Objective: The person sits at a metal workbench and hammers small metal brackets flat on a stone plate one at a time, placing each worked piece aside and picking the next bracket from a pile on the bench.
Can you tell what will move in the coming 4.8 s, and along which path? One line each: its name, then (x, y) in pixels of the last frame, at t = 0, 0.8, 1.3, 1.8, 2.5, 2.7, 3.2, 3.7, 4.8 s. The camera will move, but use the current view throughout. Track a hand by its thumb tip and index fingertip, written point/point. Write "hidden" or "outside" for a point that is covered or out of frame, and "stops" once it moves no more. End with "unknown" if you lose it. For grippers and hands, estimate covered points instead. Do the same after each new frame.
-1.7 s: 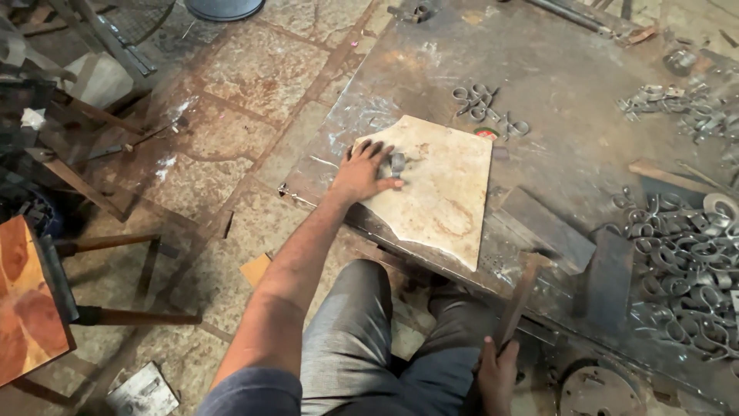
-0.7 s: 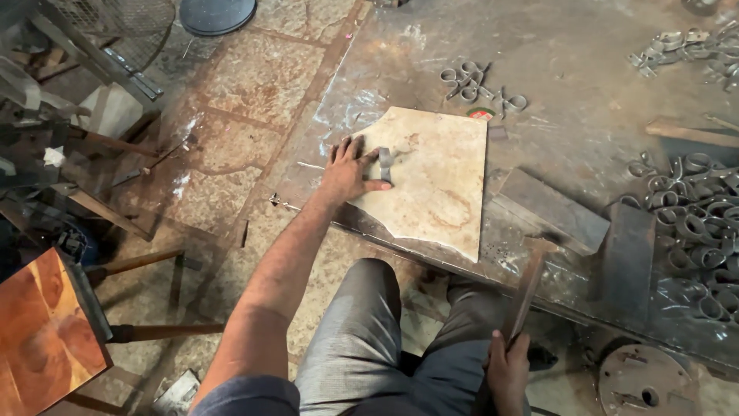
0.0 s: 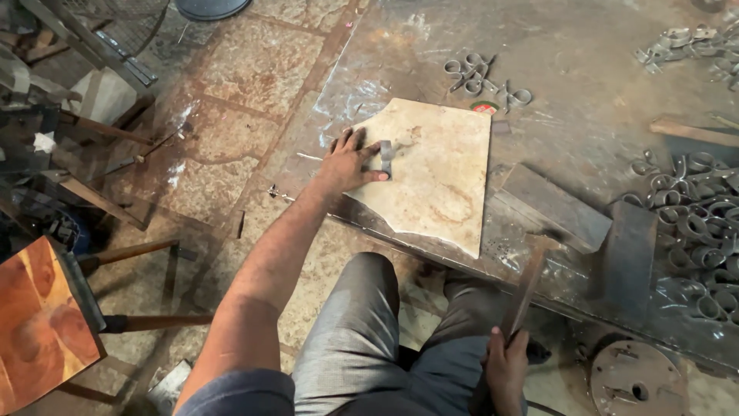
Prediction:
hammer: (523, 291) (523, 292) (521, 291) (522, 296) (570, 293) (566, 274) (615, 273) (580, 258) (536, 315)
looped metal bracket: (386, 158) (387, 164) (395, 182) (395, 188) (550, 210) (549, 207) (545, 206) (545, 204) (554, 210)
left hand: (386, 182)/(380, 145) (388, 165)/(394, 142) (393, 176)/(386, 167) (389, 201)/(391, 175) (538, 217)/(556, 200) (549, 220)/(541, 201) (542, 214)/(531, 203) (544, 213)/(532, 204) (564, 226)/(543, 198)
right hand: (495, 329)/(502, 340) (495, 328)/(503, 339) (493, 327)/(500, 338) (494, 331)/(502, 341) (538, 333)/(546, 340) (543, 314)/(558, 316) (569, 315)/(590, 318) (554, 307)/(575, 308) (510, 347)/(513, 357)

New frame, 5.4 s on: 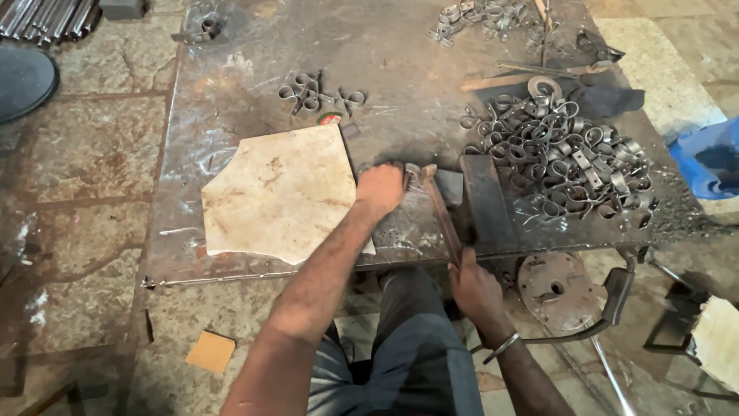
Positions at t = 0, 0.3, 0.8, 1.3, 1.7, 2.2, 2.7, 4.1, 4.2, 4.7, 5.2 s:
hammer: (445, 220) (513, 196) (456, 259) (435, 265) (445, 264) (443, 261) stops
looped metal bracket: (411, 174) (413, 175) (412, 174) (403, 167) (248, 205) (244, 200) (247, 190) (249, 182) (248, 178) (257, 189) (266, 195)
left hand: (407, 177)/(397, 176) (399, 179)/(397, 180) (403, 177)/(393, 174) (407, 178)/(389, 171) (260, 208)/(252, 192) (253, 207)/(241, 178) (262, 215)/(241, 178) (263, 211)/(244, 175) (263, 210)/(241, 171) (251, 180)/(243, 186) (259, 195)/(254, 185)
right hand: (451, 266)/(465, 258) (474, 256)/(496, 245) (445, 303)/(455, 304) (423, 309)/(428, 316) (433, 305)/(443, 306) (433, 299)/(442, 303) (431, 302)/(440, 306) (429, 300)/(438, 305) (430, 299)/(440, 301) (426, 302)/(435, 308) (427, 306)/(436, 313)

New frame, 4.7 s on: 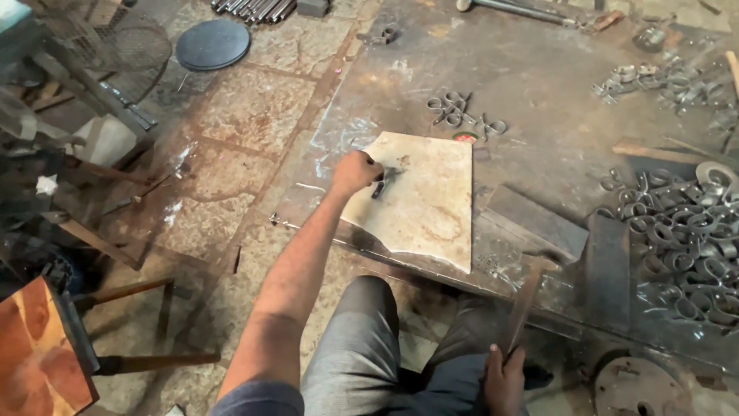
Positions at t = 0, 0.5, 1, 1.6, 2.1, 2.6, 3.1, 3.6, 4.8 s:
hammer: (521, 310) (524, 314) (515, 316) (572, 294) (643, 280) (540, 312) (514, 320) (518, 317) (516, 313)
looped metal bracket: (382, 179) (388, 187) (478, 191) (531, 222) (526, 219) (517, 219) (523, 220) (522, 219) (498, 206)
left hand: (381, 169)/(371, 173) (383, 184)/(381, 175) (471, 188)/(468, 180) (514, 223)/(517, 212) (509, 216)/(507, 212) (509, 221)/(501, 212) (523, 217)/(507, 203) (523, 216)/(515, 217) (496, 217)/(487, 217)
right hand: (496, 348)/(502, 358) (496, 351)/(503, 363) (489, 354)/(499, 362) (538, 338)/(552, 337) (577, 315)/(606, 311) (517, 352)/(532, 349) (490, 365)/(509, 362) (494, 359)/(505, 357) (499, 355)/(509, 354)

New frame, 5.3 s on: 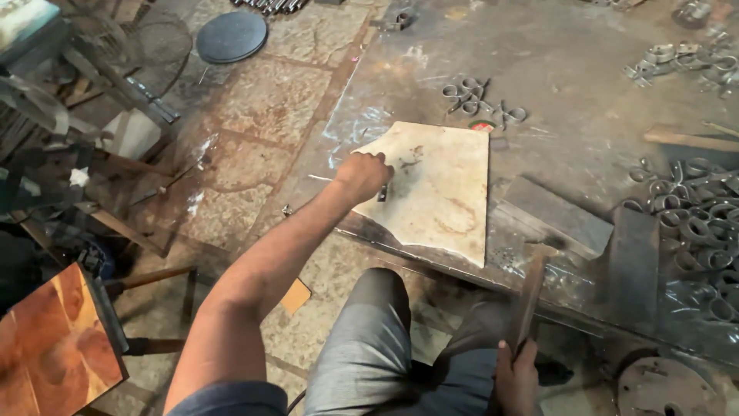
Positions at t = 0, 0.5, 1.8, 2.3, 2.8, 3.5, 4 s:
looped metal bracket: (385, 180) (386, 177) (385, 168) (384, 170) (387, 168) (390, 163) (387, 161)
left hand: (378, 178)/(380, 176) (383, 178)/(391, 156) (392, 194)/(382, 155) (389, 197)/(382, 157) (390, 195)/(384, 155) stops

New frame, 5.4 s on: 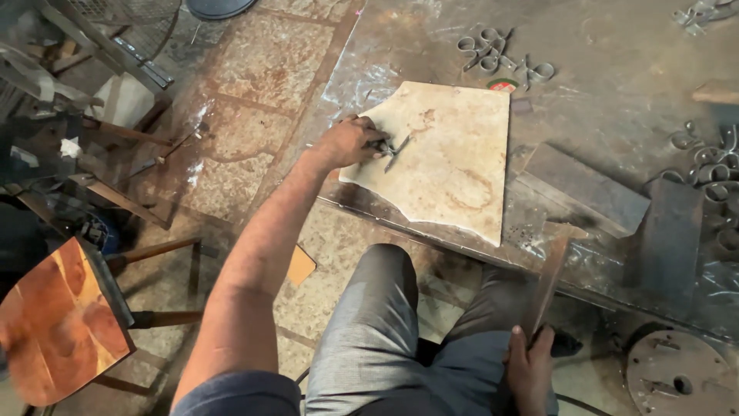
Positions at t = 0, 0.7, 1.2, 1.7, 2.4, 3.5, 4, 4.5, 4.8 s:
hammer: (546, 285) (544, 286) (545, 283) (545, 290) (548, 289) (523, 287) (525, 284) (526, 282) (541, 282)
looped metal bracket: (387, 148) (388, 148) (386, 155) (387, 151) (388, 151) (504, 129) hidden hidden hidden
looped metal bracket: (538, 72) (538, 72) (538, 72) (538, 72) (538, 72) (538, 72) (540, 82) (522, 98) (422, 176)
left hand: (377, 158)/(386, 136) (379, 158)/(388, 137) (383, 140)/(381, 151) (375, 164)/(387, 140) (374, 160)/(388, 141) (522, 121)/(517, 127) (533, 107)/(528, 92) (494, 110)/(495, 106) (411, 176)/(408, 165)
right hand: (517, 329)/(526, 338) (518, 328)/(527, 336) (517, 327)/(526, 337) (517, 332)/(530, 335) (517, 334)/(530, 339) (496, 333)/(512, 329) unknown

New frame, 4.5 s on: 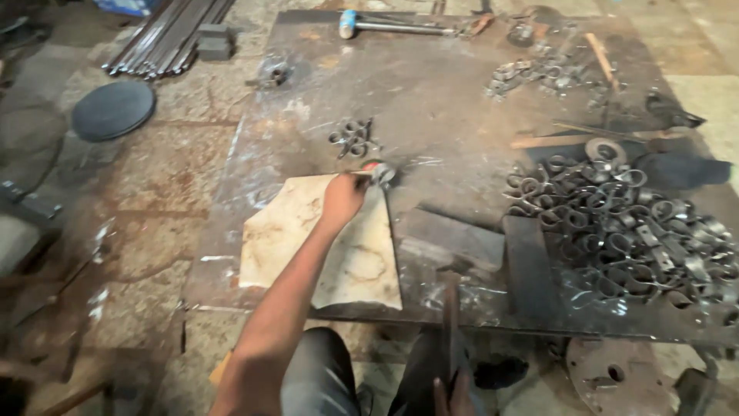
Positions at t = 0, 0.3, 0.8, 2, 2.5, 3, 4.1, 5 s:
hammer: (450, 326) (458, 323) (446, 320) (448, 319) (450, 323) (484, 303) (566, 305) (484, 317)
looped metal bracket: (379, 174) (311, 267) (305, 271) (304, 254) (389, 240) (445, 236) (444, 232) (442, 229)
left hand: (362, 188)/(363, 184) (303, 268)/(299, 257) (271, 256)/(263, 244) (311, 272)/(304, 234) (391, 244)/(380, 232) (435, 234)/(428, 229) stops
right hand: (439, 384)/(461, 365) (443, 370)/(461, 360) (434, 366)/(447, 362) (436, 372)/(450, 370) (439, 374)/(452, 375) (474, 362)/(492, 356) (501, 351)/(525, 349) (466, 366)/(480, 364)

